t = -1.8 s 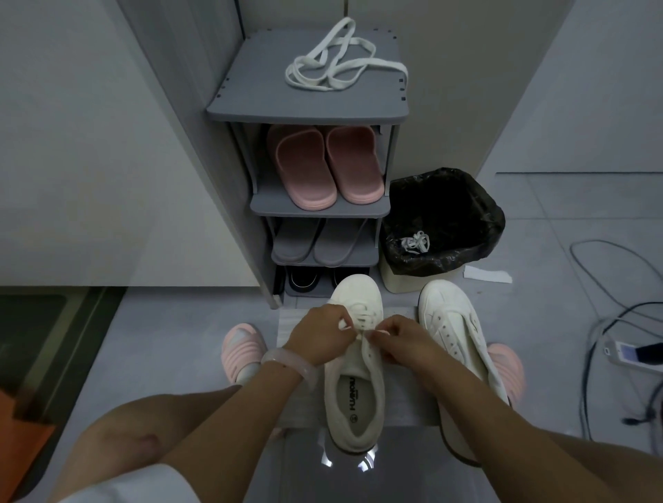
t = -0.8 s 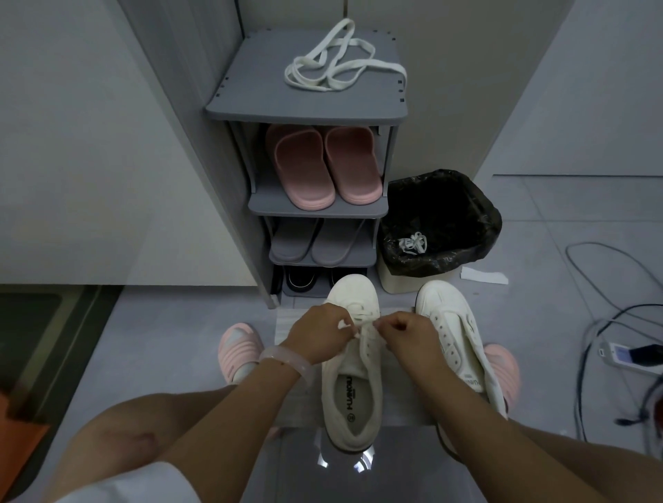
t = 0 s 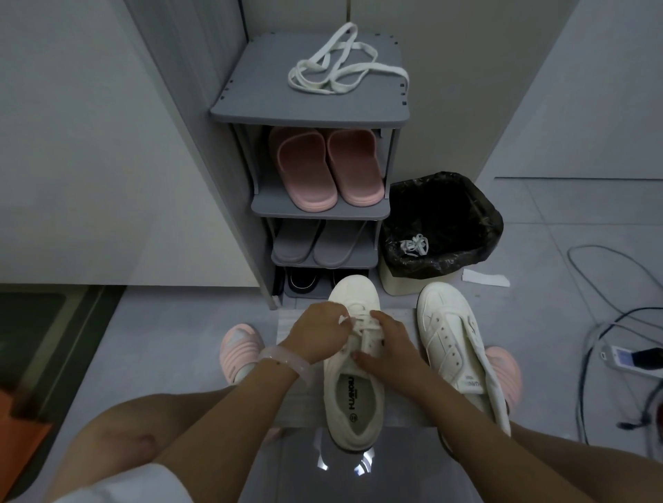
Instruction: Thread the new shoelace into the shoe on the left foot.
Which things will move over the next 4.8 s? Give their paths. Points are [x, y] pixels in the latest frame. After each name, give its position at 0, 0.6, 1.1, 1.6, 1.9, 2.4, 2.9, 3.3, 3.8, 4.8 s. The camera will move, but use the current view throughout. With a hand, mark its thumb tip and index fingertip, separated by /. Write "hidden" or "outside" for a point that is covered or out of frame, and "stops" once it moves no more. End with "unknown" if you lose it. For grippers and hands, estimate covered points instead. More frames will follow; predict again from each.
white flat shoelace: [359, 323] [362, 251] [356, 320] [356, 322] [356, 320] [329, 324] [345, 291] [376, 314] [371, 320] [355, 310]
left hand: [351, 310]/[347, 325] [380, 251]/[391, 208] [351, 330]/[334, 323] [335, 342]/[318, 352] [331, 324]/[347, 295] [282, 318]/[277, 323] [342, 250]/[368, 254] [372, 319]/[375, 328] [353, 358]/[346, 368] [329, 331]/[333, 333]
right hand: [350, 352]/[368, 310] [343, 334]/[342, 333] [359, 350]/[364, 312] [375, 349]/[380, 324] [356, 341]/[361, 311] [363, 346]/[369, 312] [308, 354]/[296, 359] [375, 277]/[361, 269] [385, 262]/[380, 243] [353, 329]/[347, 337]

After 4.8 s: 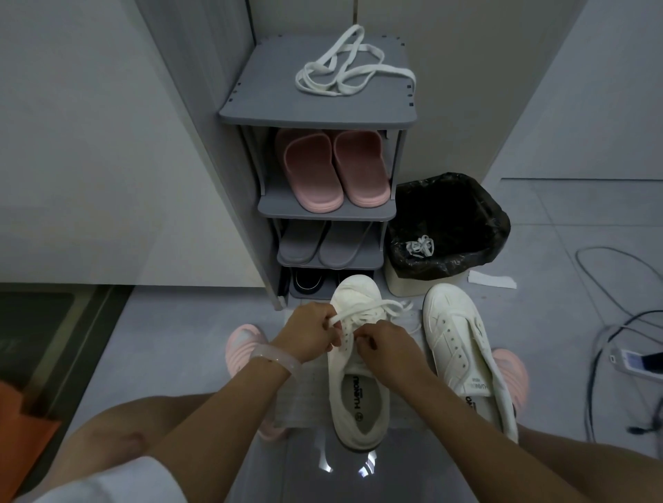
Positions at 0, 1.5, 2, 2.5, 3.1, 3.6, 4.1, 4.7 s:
white flat shoelace: [360, 311] [365, 317] [387, 312] [369, 323] [361, 322] [366, 323] stops
left hand: [334, 331]/[339, 334] [356, 348]/[342, 339] [355, 347]/[329, 352] [348, 341]/[336, 343] [349, 344]/[333, 348] [357, 340]/[354, 316] [352, 322]/[354, 322] [332, 315]/[342, 306]
right hand: [358, 330]/[352, 338] [355, 334]/[348, 344] [429, 300]/[433, 283] [412, 313]/[398, 298] [387, 321]/[379, 317] [390, 324]/[385, 319] [391, 310]/[385, 287] [358, 359]/[372, 330]

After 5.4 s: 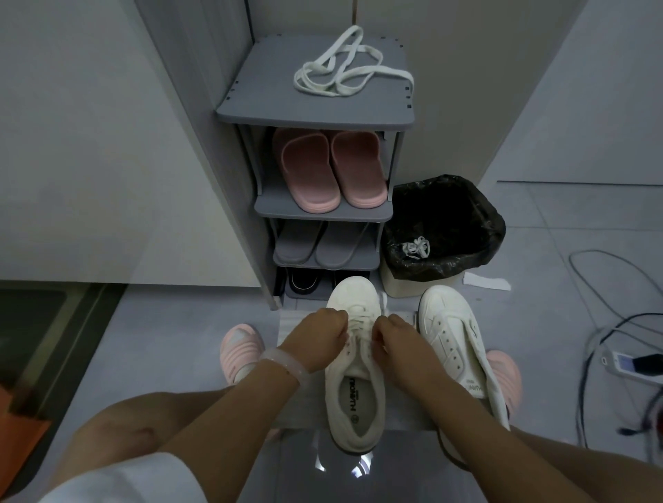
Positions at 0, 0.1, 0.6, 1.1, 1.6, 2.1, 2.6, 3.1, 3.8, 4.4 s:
left hand: [344, 324]/[339, 327] [346, 326]/[342, 328] [343, 320]/[346, 313] [357, 354]/[345, 332] [347, 326]/[342, 330] [354, 334]/[344, 334] [357, 343]/[339, 331] [333, 342]/[328, 335] [358, 330]/[358, 304] [361, 299]/[356, 309]
right hand: [372, 332]/[375, 332] [369, 333]/[368, 325] [363, 327]/[369, 330] [369, 336]/[370, 328] [369, 334]/[368, 329] [371, 327]/[368, 321] [367, 331]/[377, 301] [380, 348]/[390, 323] [362, 339]/[367, 328] [352, 337]/[347, 317]

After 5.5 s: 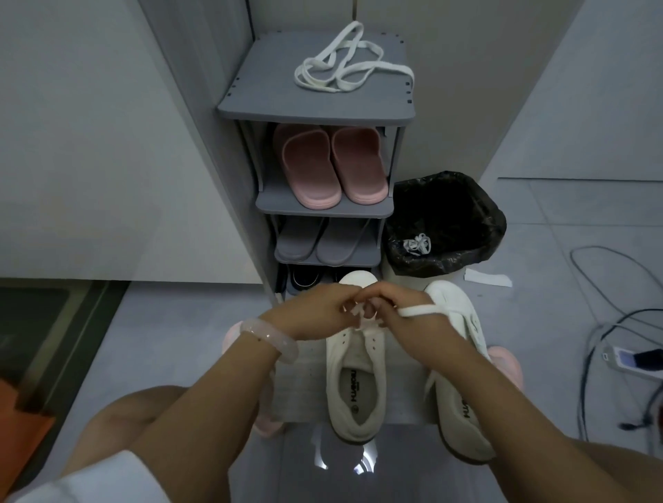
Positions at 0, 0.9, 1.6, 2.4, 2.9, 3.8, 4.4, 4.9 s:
white flat shoelace: [383, 312] [417, 291] [395, 274] [368, 321] stops
left hand: [356, 312]/[364, 315] [381, 301]/[384, 313] [346, 271]/[355, 290] [370, 338]/[363, 334] [367, 337]/[366, 339] [369, 339]/[369, 338] [368, 335]/[362, 339] [358, 332]/[359, 337]
right hand: [370, 296]/[352, 299] [493, 222]/[465, 218] [504, 223]/[491, 225] [390, 332]/[386, 332] [382, 329]/[382, 330] [386, 328]/[383, 320] [376, 329]/[371, 320] [359, 350]/[369, 318]

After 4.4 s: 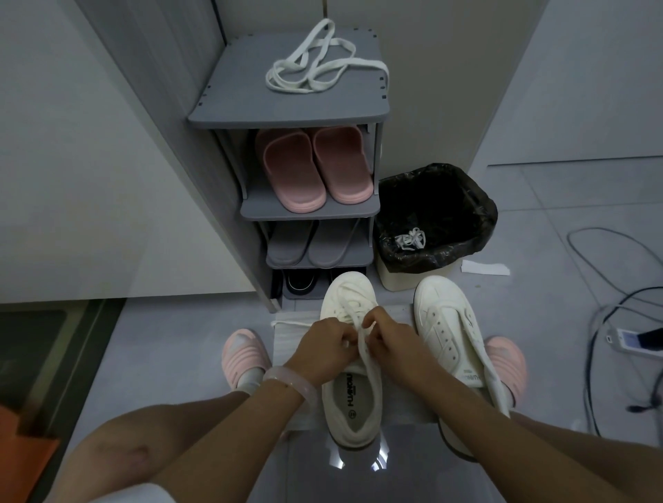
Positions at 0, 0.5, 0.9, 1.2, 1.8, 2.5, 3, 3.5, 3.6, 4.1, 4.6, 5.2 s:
white canvas sneaker: [351, 362] [351, 362] [350, 355] [344, 348] [352, 355] [356, 359] [355, 360] [353, 364] stops
white flat shoelace: [356, 318] [358, 322] [346, 316] [353, 309] [331, 313] [358, 323] [336, 316] [333, 322] [335, 329] [363, 333] [351, 324] [349, 327]
left hand: [361, 337]/[356, 341] [350, 335]/[352, 339] [325, 292]/[329, 297] [349, 296]/[354, 310] [286, 258]/[290, 259] [363, 337]/[359, 337] [319, 278]/[326, 290] [308, 263]/[306, 280] [316, 277]/[314, 287] [327, 304]/[316, 312] [334, 341]/[322, 337] [318, 339]/[319, 337]
right hand: [369, 331]/[364, 322] [352, 353]/[361, 319] [360, 349]/[362, 325] [355, 339]/[360, 317] [365, 347]/[383, 354] [353, 343]/[360, 295] [365, 339]/[368, 295] [361, 347]/[362, 309] [362, 345]/[363, 307] [421, 291]/[407, 311] [365, 351]/[379, 318] [353, 362]/[363, 312]

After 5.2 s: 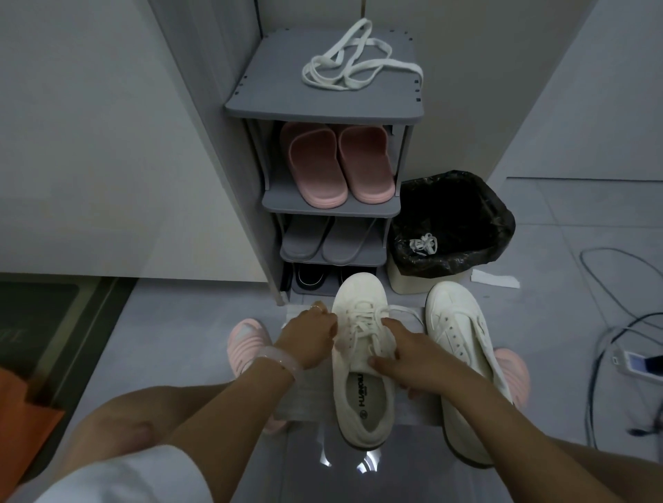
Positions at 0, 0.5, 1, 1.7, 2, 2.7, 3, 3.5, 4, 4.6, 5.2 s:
white flat shoelace: [360, 325] [337, 295] [344, 292] [358, 306] [357, 314] [353, 318] [354, 317] [353, 319] [356, 320] [377, 324] [360, 321]
left hand: [330, 334]/[330, 332] [305, 255]/[302, 277] [344, 257]/[363, 288] [364, 325]/[363, 328] [345, 314]/[343, 321] [338, 337]/[341, 334] [336, 337]/[344, 339] [342, 337]/[337, 334] [365, 345]/[349, 328] [345, 340]/[337, 321] [346, 343]/[348, 337]
right hand: [365, 359]/[376, 311] [361, 325]/[353, 325] [322, 341]/[323, 302] [365, 293]/[355, 311] [373, 297]/[365, 300] [364, 345]/[347, 336] [364, 344]/[347, 338] [361, 342]/[347, 339] [360, 339]/[354, 342] [442, 297]/[434, 303] [363, 326]/[365, 324]

